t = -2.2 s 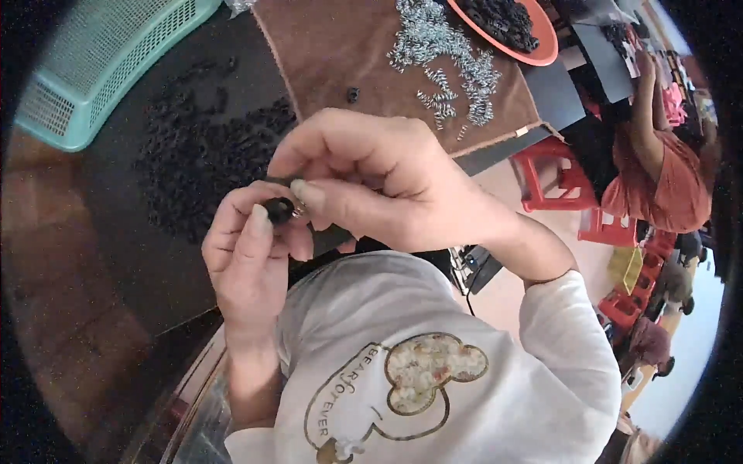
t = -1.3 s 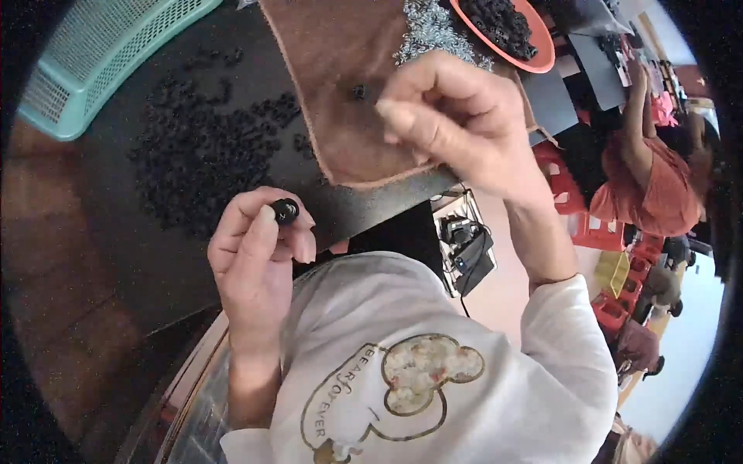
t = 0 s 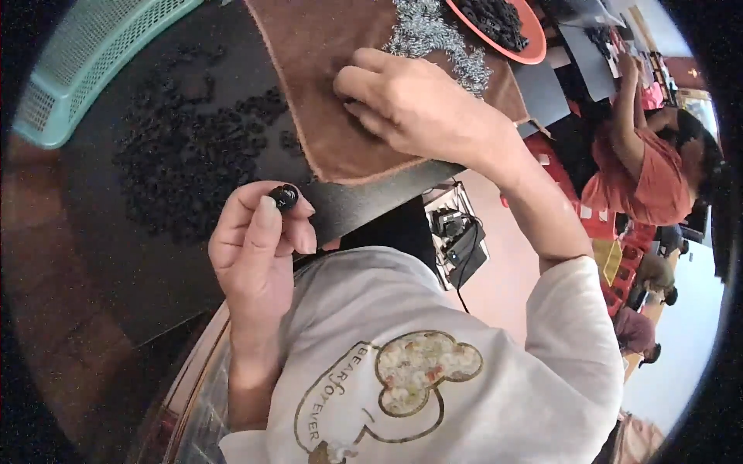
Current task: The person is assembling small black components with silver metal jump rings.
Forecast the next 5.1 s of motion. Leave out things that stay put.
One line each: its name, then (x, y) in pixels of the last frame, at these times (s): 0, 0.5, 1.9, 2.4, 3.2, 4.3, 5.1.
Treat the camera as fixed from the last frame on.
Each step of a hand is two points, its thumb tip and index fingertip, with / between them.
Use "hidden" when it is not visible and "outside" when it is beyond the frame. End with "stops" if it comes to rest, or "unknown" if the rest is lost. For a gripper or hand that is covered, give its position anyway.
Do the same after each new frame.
round black plastic housing: (284, 197) (287, 188) (305, 210) (292, 193) (308, 205) (307, 207) hidden
left hand: (260, 202)/(284, 191) (262, 194)/(283, 179) (287, 209)/(306, 195) (272, 199)/(292, 186) (297, 210)/(315, 208) (288, 203)/(315, 208) (286, 209)/(320, 218)
right hand: (364, 111)/(359, 93) (317, 177)/(313, 171) (324, 206)/(299, 182) (310, 186)/(306, 180) (332, 228)/(321, 185) (329, 228)/(317, 179) (500, 18)/(514, 11)

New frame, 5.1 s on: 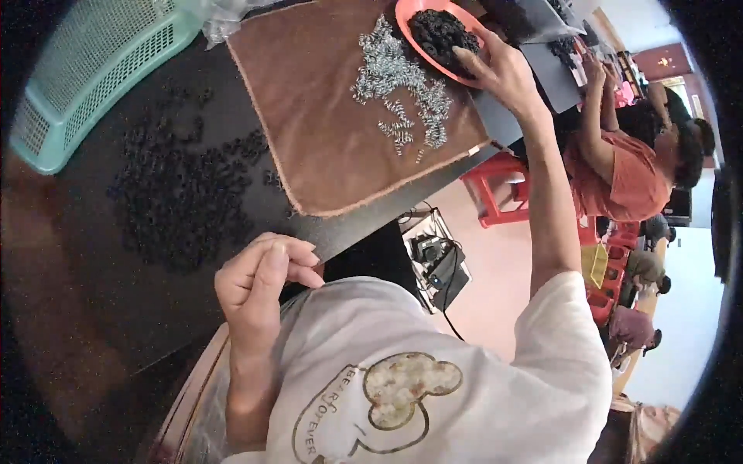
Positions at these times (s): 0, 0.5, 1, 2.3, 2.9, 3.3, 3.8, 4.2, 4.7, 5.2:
round black plastic housing: hidden hidden hidden hidden (210, 150) (269, 198) (272, 240) (297, 243) (317, 251) (312, 244)
left hand: (275, 245)/(305, 251) (288, 248)/(312, 255) (299, 248)/(316, 253) (302, 254)/(317, 259) (302, 256)/(317, 258) (280, 246)/(301, 240) (258, 240)/(279, 220) (275, 243)/(294, 233) (308, 252)/(325, 256) (304, 250)/(321, 255)
right hand: (458, 53)/(472, 43) (449, 43)/(451, 33) (223, 123)/(209, 110) (175, 120)/(170, 112) (215, 154)/(212, 134) (280, 209)/(269, 182) (291, 249)/(267, 228) (312, 257)/(287, 226) (417, 154)/(398, 133) (396, 141)/(389, 128)

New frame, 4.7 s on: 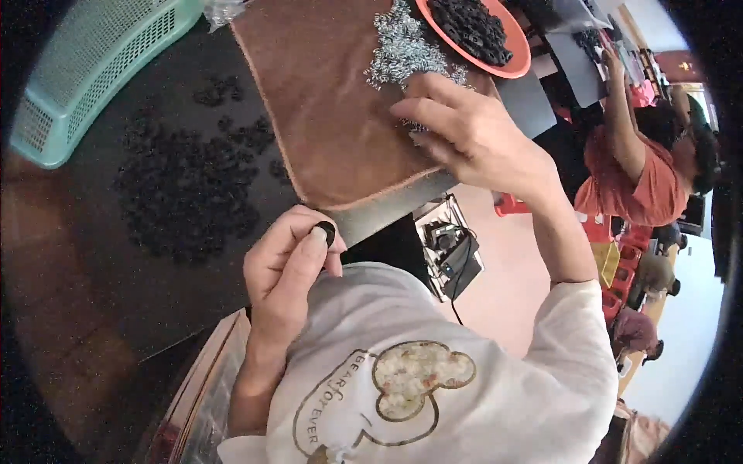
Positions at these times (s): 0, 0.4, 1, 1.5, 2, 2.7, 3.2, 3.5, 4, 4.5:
round black plastic housing: (325, 233) (319, 225) (316, 225) (319, 224) (316, 217) (320, 229) (317, 237) (306, 231) (298, 231) (283, 225)
small silver spring: hidden hidden (365, 113) (346, 149) (320, 198) (321, 221) (321, 235) (310, 230) (302, 229) (287, 222)
left hand: (315, 234)/(333, 239) (310, 231)/(330, 238) (305, 224)/(325, 231) (307, 225)/(326, 232) (304, 222)/(324, 216) (306, 230)/(329, 229) (310, 241)/(322, 239) (296, 236)/(310, 236) (287, 233)/(303, 229) (266, 231)/(287, 217)
right hand: (435, 135)/(417, 111) (414, 119)/(407, 105) (372, 110)/(386, 103) (371, 91)/(362, 74) (321, 182)/(298, 159) (321, 224)/(318, 219) (309, 174)/(305, 158) (295, 163)/(284, 149) (292, 161)/(283, 148) (316, 215)/(316, 199)

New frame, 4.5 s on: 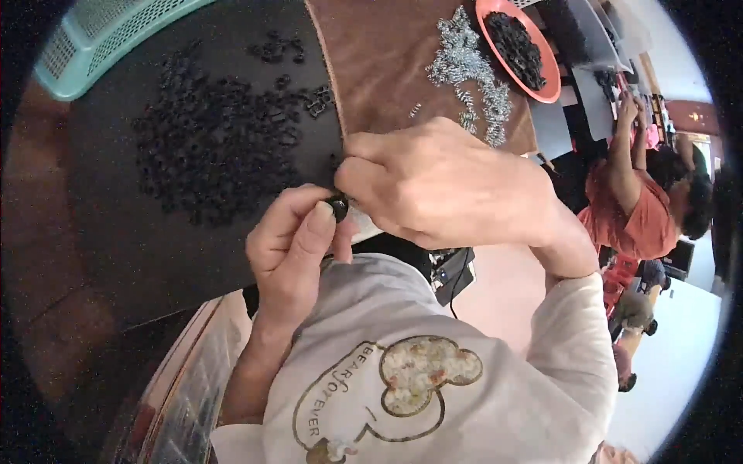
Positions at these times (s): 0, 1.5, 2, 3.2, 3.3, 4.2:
round black plastic housing: (337, 208) (355, 214) (361, 222) (366, 217) (369, 218) hidden
left hand: (320, 211)/(339, 200) (333, 210)/(353, 205) (340, 212)/(355, 213) (353, 207)/(368, 219) (353, 209)/(368, 221) (355, 216)/(373, 232)
right hand: (378, 202)/(384, 185) (379, 204)/(367, 198) (380, 223)/(362, 205) (377, 243)/(366, 187) (379, 235)/(372, 185) (485, 110)/(498, 77)

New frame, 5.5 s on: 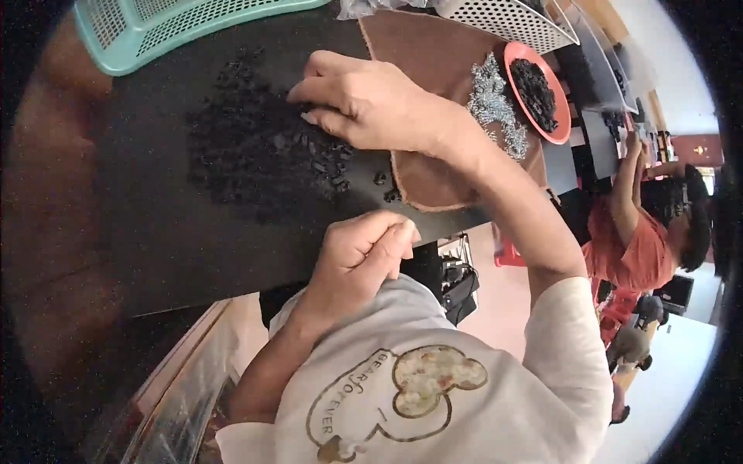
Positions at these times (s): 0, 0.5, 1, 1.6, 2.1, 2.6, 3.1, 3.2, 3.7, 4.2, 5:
round black plastic housing: hidden hidden (284, 80) (331, 125) (395, 192) (398, 232) (411, 234) (408, 231) (408, 236) (401, 229) (395, 227)
small silver spring: (455, 146) (455, 146) (455, 146) (455, 146) (455, 146) (455, 146) (455, 146) (455, 146) (446, 173) (432, 215) hidden
left hand: (402, 227)/(409, 242) (403, 228)/(409, 245) (404, 225)/(410, 240) (404, 222)/(412, 240) (373, 220)/(374, 196) (372, 223)/(395, 215) (383, 216)/(410, 221) (387, 216)/(411, 220) (387, 223)/(409, 234) (378, 218)/(404, 225) (366, 209)/(395, 218)
right hand: (318, 118)/(303, 98) (274, 86)/(252, 81) (309, 82)/(284, 70) (310, 84)/(303, 72) (400, 198)/(389, 166) (406, 242)/(396, 211) (418, 254)/(417, 214) (435, 248)/(438, 213) (469, 170)/(452, 140) (456, 207)/(452, 202) (410, 228)/(405, 204)

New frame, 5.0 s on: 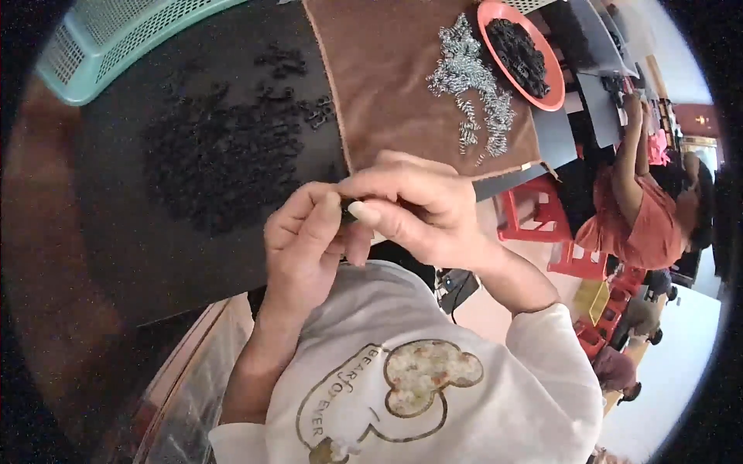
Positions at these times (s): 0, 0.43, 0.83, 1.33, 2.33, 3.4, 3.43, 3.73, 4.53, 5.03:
round black plastic housing: (347, 211) (356, 209) (339, 233) (337, 235) (335, 225) (325, 222) (325, 222) (328, 222) (337, 226) (336, 220)
small black plastic insert: hidden hidden hidden hidden (313, 125) (334, 216) (334, 216) (333, 211) (337, 209) (336, 199)
left hand: (315, 196)/(348, 203) (327, 202)/(356, 206) (319, 229)/(341, 233) (318, 231)/(341, 239) (313, 223)/(338, 223) (301, 219)/(328, 209) (302, 220)/(327, 209) (305, 221)/(326, 210) (317, 217)/(336, 212) (318, 214)/(332, 209)
right hand: (359, 212)/(347, 189) (357, 224)/(343, 187) (347, 129)/(336, 115) (338, 128)/(324, 113) (340, 141)/(332, 124) (352, 228)/(333, 202) (351, 228)/(332, 203) (352, 217)/(337, 203) (356, 219)/(339, 208) (354, 220)/(330, 203)

